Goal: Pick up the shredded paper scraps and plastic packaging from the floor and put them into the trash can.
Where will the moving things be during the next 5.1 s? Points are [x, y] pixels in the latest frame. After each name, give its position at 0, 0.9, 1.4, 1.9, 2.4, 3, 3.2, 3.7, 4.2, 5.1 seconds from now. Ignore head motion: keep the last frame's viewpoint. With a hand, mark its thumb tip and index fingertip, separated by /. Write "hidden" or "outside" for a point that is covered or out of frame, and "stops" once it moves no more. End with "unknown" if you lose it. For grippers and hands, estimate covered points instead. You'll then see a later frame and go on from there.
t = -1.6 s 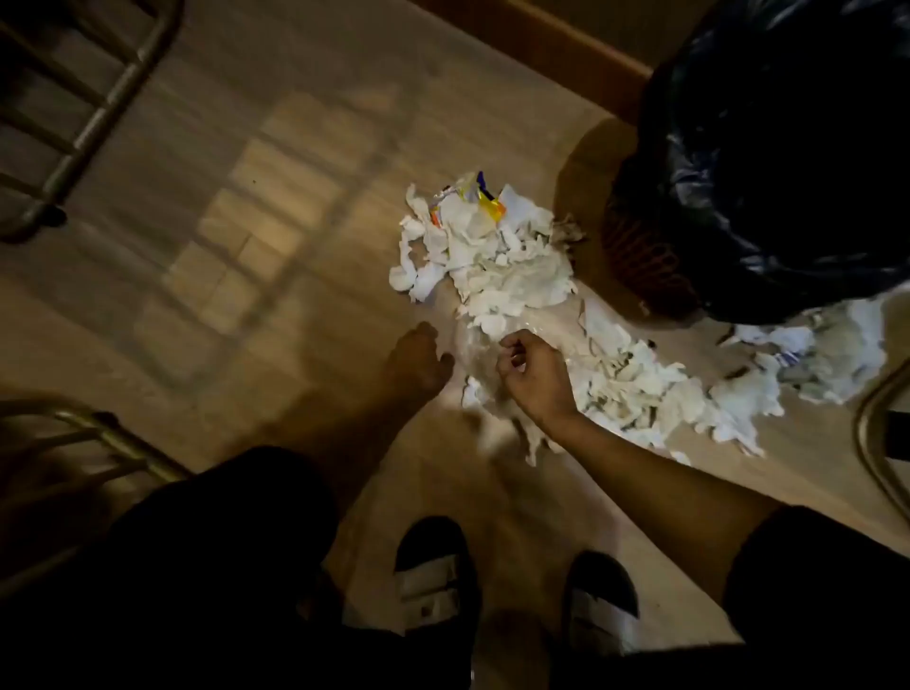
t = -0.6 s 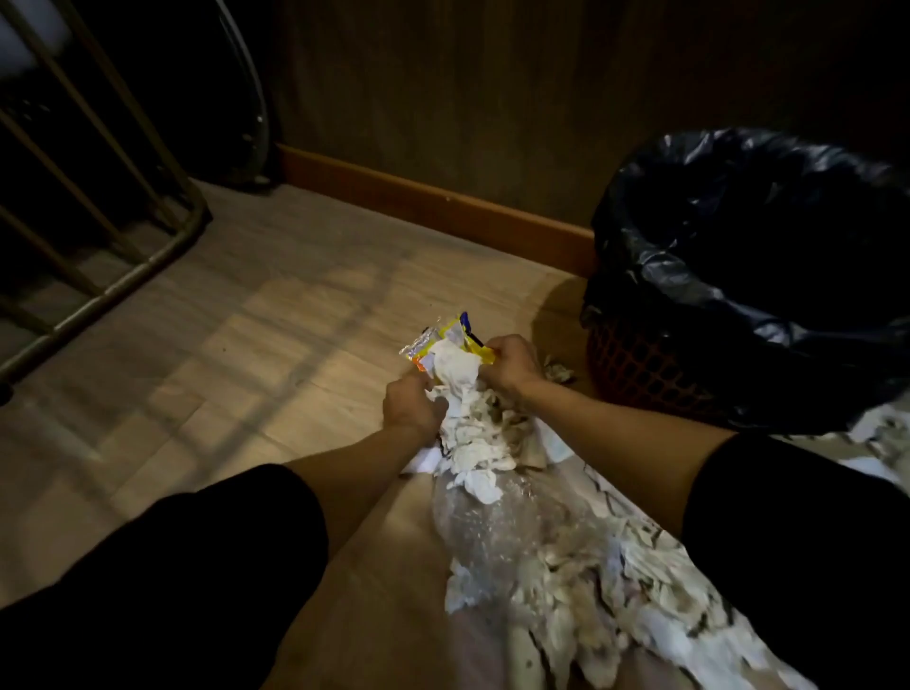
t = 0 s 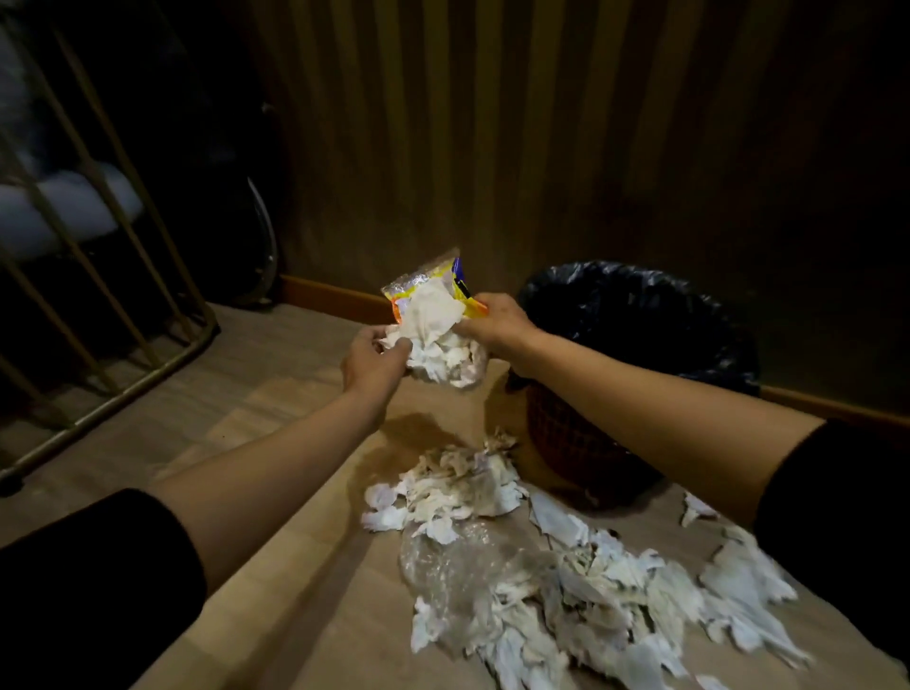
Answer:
yellow wrapper bunched with paper scraps: [434, 320] [635, 361] [635, 361] [635, 361] [635, 361] [635, 361] [635, 361] [635, 361] [635, 361] hidden
bunch of cream paper scraps: [452, 487] [452, 487] [452, 487] [462, 484] [434, 479] [438, 500] [439, 478] [442, 358] [535, 273] [601, 332]
left hand: [411, 342]/[402, 336] [542, 316]/[552, 315] [399, 429]/[400, 424] [453, 473]/[433, 456] [401, 480]/[399, 469] [394, 519]/[407, 496] [395, 485]/[404, 467] [424, 365]/[415, 363] [528, 283]/[507, 267] [465, 375]/[474, 365]
right hand: [453, 329]/[457, 323] [662, 300]/[654, 301] [473, 405]/[468, 396] [505, 504]/[507, 485] [478, 482]/[463, 442] [475, 483]/[468, 474] [485, 468]/[489, 467] [469, 366]/[478, 337] [546, 271]/[555, 257] [542, 343]/[535, 344]

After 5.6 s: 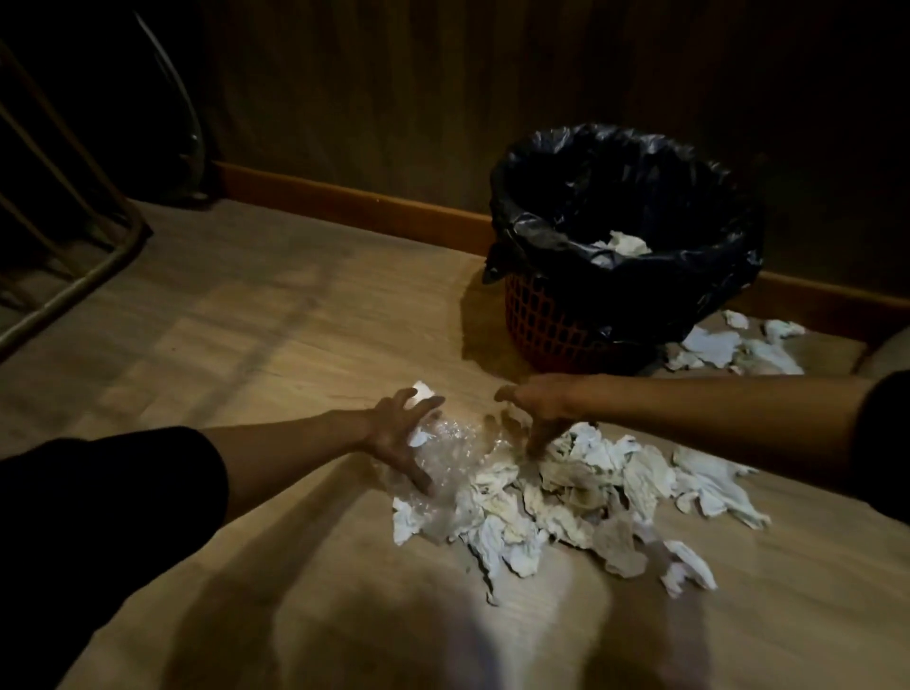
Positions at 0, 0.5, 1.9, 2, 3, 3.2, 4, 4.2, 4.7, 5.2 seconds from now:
clear plastic bag: [448, 462] [453, 450] [441, 492] [450, 496] [436, 467] [505, 451] [519, 484] [514, 473] [533, 488] [504, 413]
bunch of white paper scraps: [530, 427] [520, 434] [555, 451] [570, 445] [600, 442] [620, 442] [712, 487] [706, 489] [702, 498] [618, 367]
left hand: [432, 489]/[441, 397] [430, 475]/[422, 403] [412, 518]/[431, 477] [411, 551]/[433, 479] [423, 482]/[423, 452] [479, 484]/[505, 422] [524, 502]/[535, 464] [520, 501]/[521, 455] [536, 522]/[530, 466] [525, 431]/[517, 378]
right hand: [528, 457]/[499, 391] [519, 458]/[532, 419] [563, 443]/[560, 433] [580, 435]/[577, 425] [604, 429]/[600, 416] [629, 432]/[625, 419] [725, 481]/[730, 472] [717, 482]/[715, 469] [714, 487]/[709, 471] [631, 356]/[631, 347]

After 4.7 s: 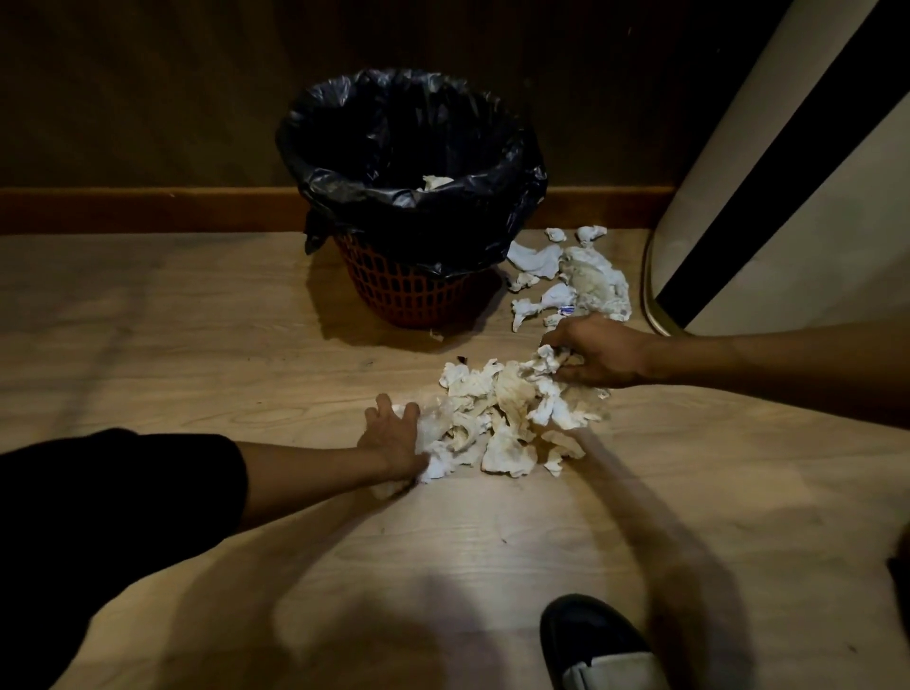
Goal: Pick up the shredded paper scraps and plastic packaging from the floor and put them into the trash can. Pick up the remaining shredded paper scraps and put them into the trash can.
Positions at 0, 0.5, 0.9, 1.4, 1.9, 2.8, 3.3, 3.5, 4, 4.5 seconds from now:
clear plastic bag: [428, 434] [375, 374] [302, 237] [278, 27] [386, 89] [398, 147] stops
bunch of white paper scraps: [549, 384] [440, 293] [326, 99] [415, 149] [422, 170] hidden hidden hidden hidden hidden
crumpled wad of paper scraps: hidden [483, 408] [483, 408] [483, 408] [483, 408] [483, 408] [486, 397] [480, 404] [473, 396] [476, 359]
crumpled wad of cream paper scraps: hidden [520, 391] [520, 391] [520, 391] [520, 391] [520, 391] [527, 384] [521, 386] [534, 353] [559, 431]
left hand: [431, 460]/[413, 414] [386, 381]/[367, 335] [319, 215]/[283, 173] outside [365, 12]/[382, 44] [508, 200]/[507, 212] [492, 397]/[471, 359] [511, 446]/[468, 402] [469, 404]/[446, 393] [480, 356]/[451, 352]
right hand: [553, 372]/[548, 360] [443, 279]/[443, 271] [328, 74]/[326, 61] [429, 55]/[446, 21] [536, 111]/[525, 115] [548, 281]/[545, 284] [545, 392]/[515, 362] [532, 402]/[511, 377] [543, 351]/[520, 348] [571, 454]/[559, 433]

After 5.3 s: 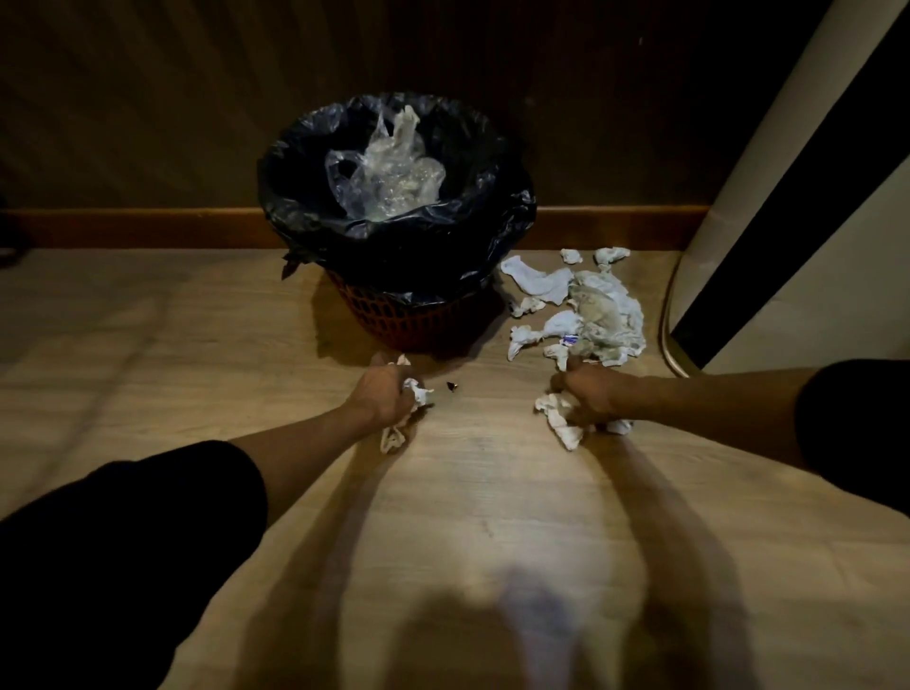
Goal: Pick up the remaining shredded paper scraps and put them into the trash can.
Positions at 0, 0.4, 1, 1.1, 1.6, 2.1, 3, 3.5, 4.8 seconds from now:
crumpled wad of paper scraps: [412, 397] [398, 426] [460, 383] [463, 381] [529, 326] [563, 341] [507, 346] [540, 208] [366, 208]
crumpled wad of cream paper scraps: [560, 417] [571, 430] [648, 395] [643, 397] [628, 413] [628, 415] [607, 351] [620, 185] [438, 183]
left hand: [408, 390]/[415, 390] [396, 460]/[401, 420] [465, 391]/[455, 386] [469, 388]/[456, 380] [550, 337]/[517, 311] [583, 362]/[567, 337] [506, 364]/[503, 334] [521, 227]/[528, 179] [340, 148]/[353, 76]
right hand: [573, 420]/[556, 390] [577, 426]/[568, 399] [663, 380]/[646, 364] [651, 392]/[649, 372] [634, 435]/[635, 397] [639, 434]/[638, 402] [624, 359]/[629, 339] [620, 190]/[636, 177] [415, 115]/[437, 100]

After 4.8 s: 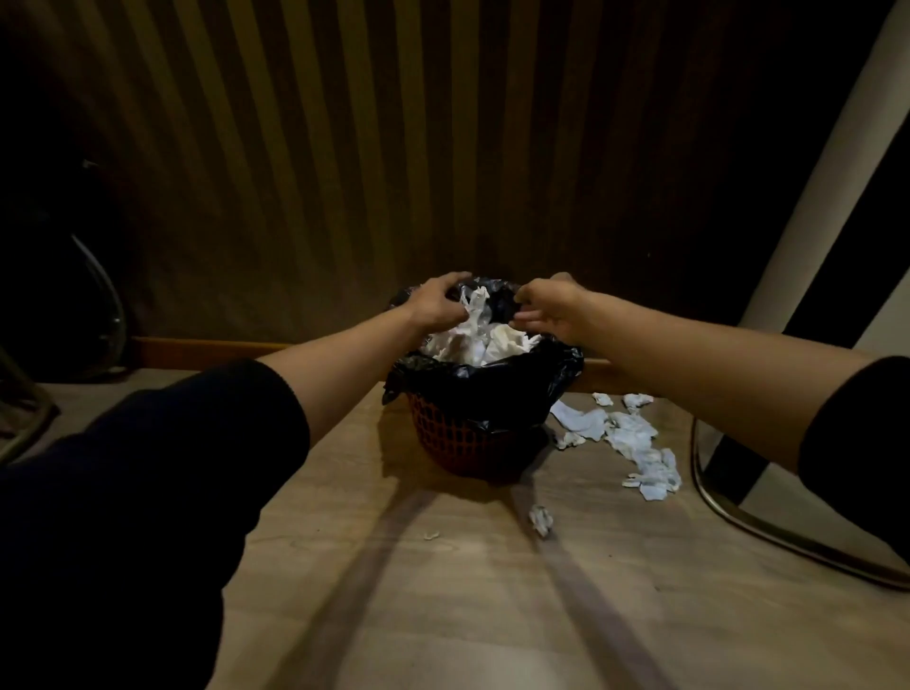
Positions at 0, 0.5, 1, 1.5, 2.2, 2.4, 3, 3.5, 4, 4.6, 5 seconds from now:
small bunch of white paper scraps: [579, 420] [579, 420] [579, 420] [579, 420] [579, 420] [577, 417] [580, 450] [596, 438] [616, 428] [641, 405] [632, 424]
clump of torn white tissue: [643, 455] [643, 455] [643, 455] [645, 458] [635, 455] [630, 455] [626, 432] [631, 469] [644, 483] stops
left hand: [460, 319]/[471, 276] [531, 389]/[539, 383] [544, 502]/[547, 485] [560, 494]/[562, 488] [582, 447]/[579, 436] [586, 450]/[582, 416] [594, 474]/[583, 469] [596, 459]/[587, 440] [621, 441]/[615, 429] [627, 408]/[635, 387] [621, 426]/[624, 416]
right hand: [514, 301]/[523, 291] [576, 370]/[569, 372] [645, 462]/[644, 466] [667, 489]/[662, 457] [654, 486]/[654, 468] [651, 487]/[649, 478] [648, 451]/[654, 442] [644, 477]/[652, 456] [669, 496]/[650, 481] [674, 481]/[660, 478] [679, 480]/[666, 481]

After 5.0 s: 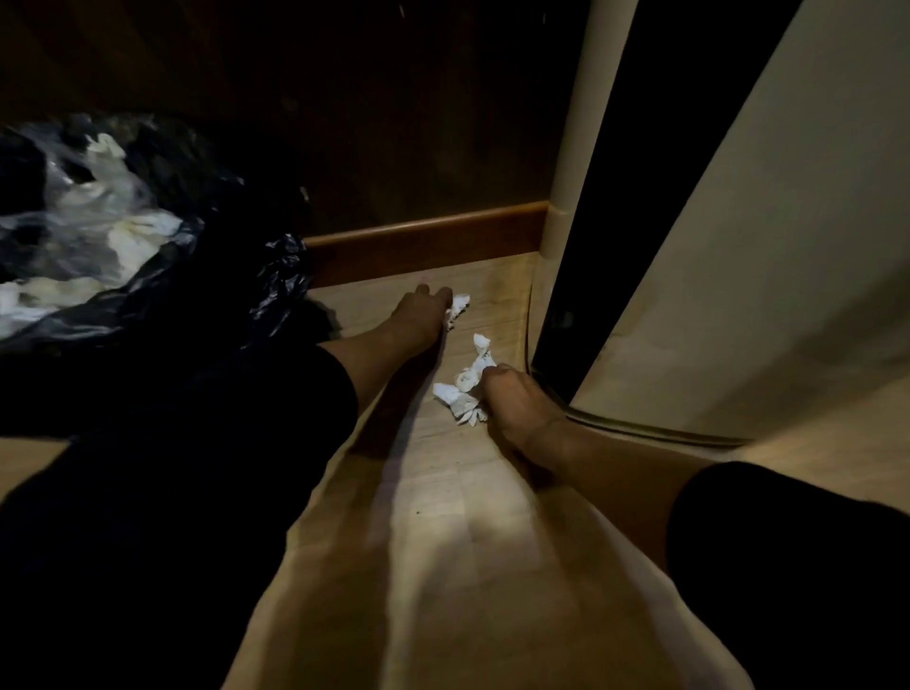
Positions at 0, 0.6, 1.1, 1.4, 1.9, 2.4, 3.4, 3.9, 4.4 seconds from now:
small bunch of white paper scraps: [455, 307] [383, 510] [199, 442] outside outside outside stops
clump of torn white tissue: [466, 386] [487, 437] [400, 353] [313, 238] outside [76, 268] stops
tiny paper sliver: hidden hidden [140, 588] [140, 588] [140, 588] [140, 588] [140, 588] [119, 601] outside
left hand: [436, 317]/[442, 299] [352, 531]/[366, 497] [128, 499]/[174, 422] outside outside outside [125, 599]/[118, 580] [117, 592]/[104, 604] outside
right hand: [493, 394]/[481, 394] [502, 453]/[499, 431] [398, 385]/[403, 375] [267, 244]/[286, 252] outside outside [195, 539]/[201, 544] [246, 511]/[253, 518] [125, 579]/[150, 576]

